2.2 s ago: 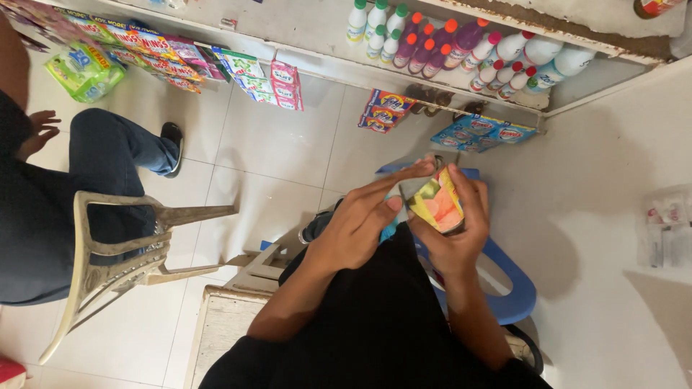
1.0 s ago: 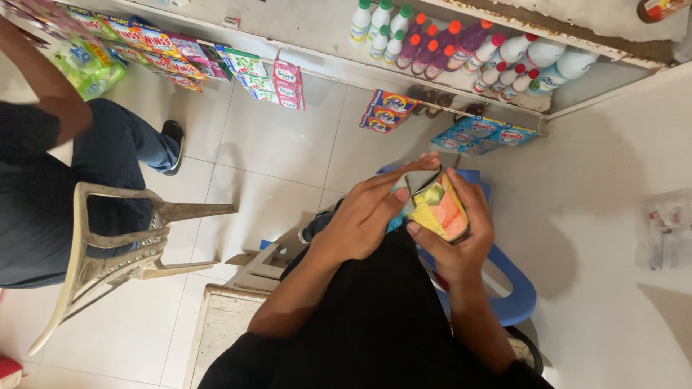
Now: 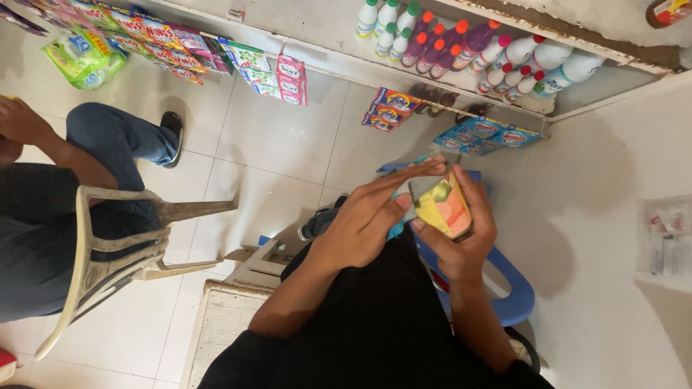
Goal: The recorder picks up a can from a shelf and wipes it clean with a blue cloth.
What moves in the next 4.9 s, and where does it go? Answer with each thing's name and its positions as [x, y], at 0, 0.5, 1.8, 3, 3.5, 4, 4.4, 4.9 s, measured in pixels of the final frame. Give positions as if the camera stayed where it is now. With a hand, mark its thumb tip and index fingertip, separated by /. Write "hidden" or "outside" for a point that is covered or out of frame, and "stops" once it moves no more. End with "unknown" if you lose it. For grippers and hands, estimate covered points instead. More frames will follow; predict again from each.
yellow and orange food can: [443, 205] [446, 205] [445, 203] [430, 217] [449, 197] [441, 206] [436, 211] [444, 212]
blue and grey cloth: [408, 199] [409, 196] [403, 192] [404, 201] [416, 185] [415, 194] [415, 197] [420, 207]
left hand: [407, 195]/[439, 172] [408, 194]/[440, 173] [400, 184]/[435, 173] [405, 184]/[434, 162] [425, 200]/[438, 159] [405, 186]/[437, 157] [411, 187]/[435, 158] [416, 196]/[436, 163]
right hand: [407, 222]/[456, 168] [412, 223]/[462, 171] [414, 221]/[462, 172] [392, 239]/[435, 182] [412, 216]/[459, 165] [402, 226]/[446, 173] [397, 232]/[440, 176] [405, 234]/[448, 180]

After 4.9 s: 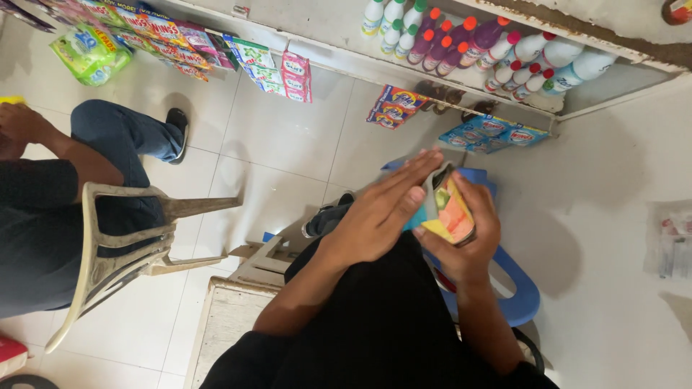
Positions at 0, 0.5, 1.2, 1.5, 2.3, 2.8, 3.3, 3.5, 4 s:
yellow and orange food can: [449, 210] [452, 210] [452, 204] [442, 191] [465, 190] [477, 181] [441, 193] [446, 183] [436, 187]
blue and grey cloth: [424, 204] [430, 196] [428, 187] [417, 186] [432, 182] [442, 192] [408, 186] [416, 181] [411, 192]
left hand: [420, 193]/[441, 159] [427, 198]/[444, 160] [416, 192]/[434, 146] [403, 178]/[421, 140] [420, 196]/[422, 139] [418, 207]/[441, 151] [422, 212]/[423, 145] [433, 202]/[426, 141] [445, 218]/[422, 147]
right hand: [409, 231]/[453, 177] [412, 231]/[453, 175] [421, 233]/[472, 184] [408, 218]/[464, 175] [426, 216]/[493, 181] [441, 201]/[492, 172] [402, 233]/[451, 186] [410, 207]/[455, 177] [414, 210]/[436, 182]

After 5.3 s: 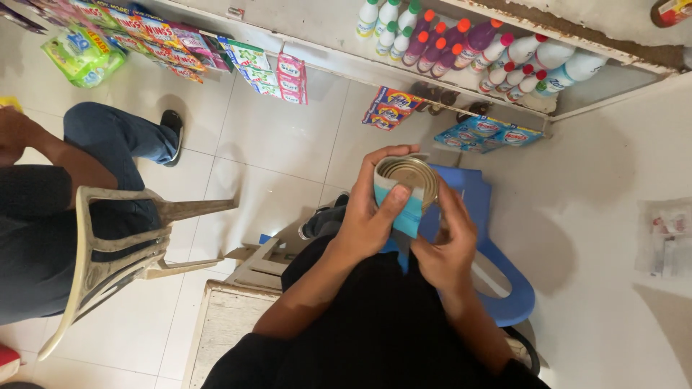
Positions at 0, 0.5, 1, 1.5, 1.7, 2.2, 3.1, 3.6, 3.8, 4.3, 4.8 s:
yellow and orange food can: [409, 189] [411, 213] [416, 194] [412, 194] [413, 193] [419, 202] [418, 209] [412, 202] [410, 195] [416, 184] [429, 171]
blue and grey cloth: [398, 204] [386, 207] [393, 191] [394, 184] [396, 183] [402, 184] [405, 190] [395, 170] [386, 167] [382, 172] [387, 179]
left hand: [403, 184]/[403, 146] [379, 181]/[413, 150] [383, 172]/[405, 139] [388, 171]/[397, 131] [395, 168]/[397, 126] [406, 172]/[418, 136] [408, 182]/[404, 130] [390, 164]/[399, 136] [380, 154]/[396, 135] [374, 151]/[391, 167] [375, 161]/[388, 179]
right hand: [394, 219]/[427, 174] [392, 247]/[402, 195] [395, 223]/[433, 171] [412, 209]/[418, 175] [416, 207]/[425, 171] [415, 221]/[425, 182] [410, 232]/[415, 198] [411, 214]/[415, 185] [427, 198]/[415, 177] [440, 188]/[421, 165] [444, 180]/[431, 159]

